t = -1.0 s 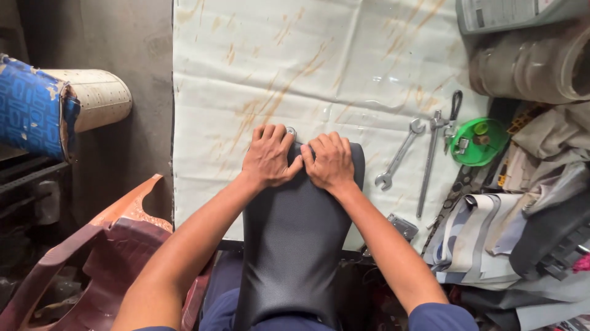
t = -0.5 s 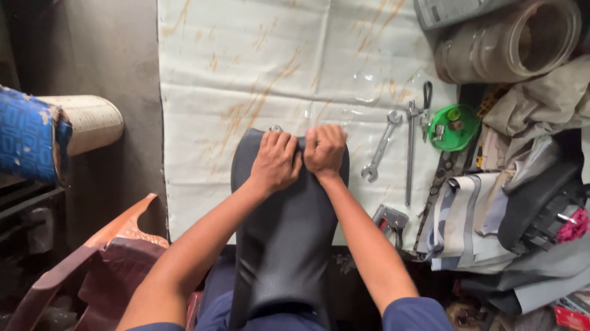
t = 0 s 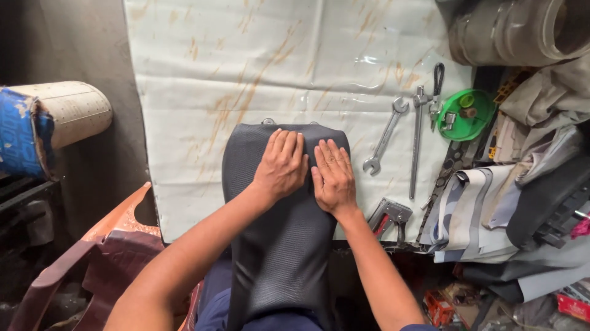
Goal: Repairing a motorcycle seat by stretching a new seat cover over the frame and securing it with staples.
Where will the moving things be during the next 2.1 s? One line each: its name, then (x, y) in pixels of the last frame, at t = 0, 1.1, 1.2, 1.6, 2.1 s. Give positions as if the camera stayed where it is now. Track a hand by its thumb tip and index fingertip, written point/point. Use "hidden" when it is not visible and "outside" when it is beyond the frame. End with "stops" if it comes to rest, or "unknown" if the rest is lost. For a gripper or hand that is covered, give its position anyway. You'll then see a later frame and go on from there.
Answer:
motorcycle seat with black cover: (282, 221) (286, 219) (287, 221) (287, 227) (288, 282)
left hand: (305, 157)/(299, 134) (308, 159)/(296, 152) (306, 163)/(292, 154) (307, 169)/(297, 147) (316, 237)/(313, 207)
right hand: (315, 170)/(318, 149) (313, 142)/(316, 142) (313, 144)/(317, 143) (319, 150)/(318, 145) (332, 260)/(331, 225)

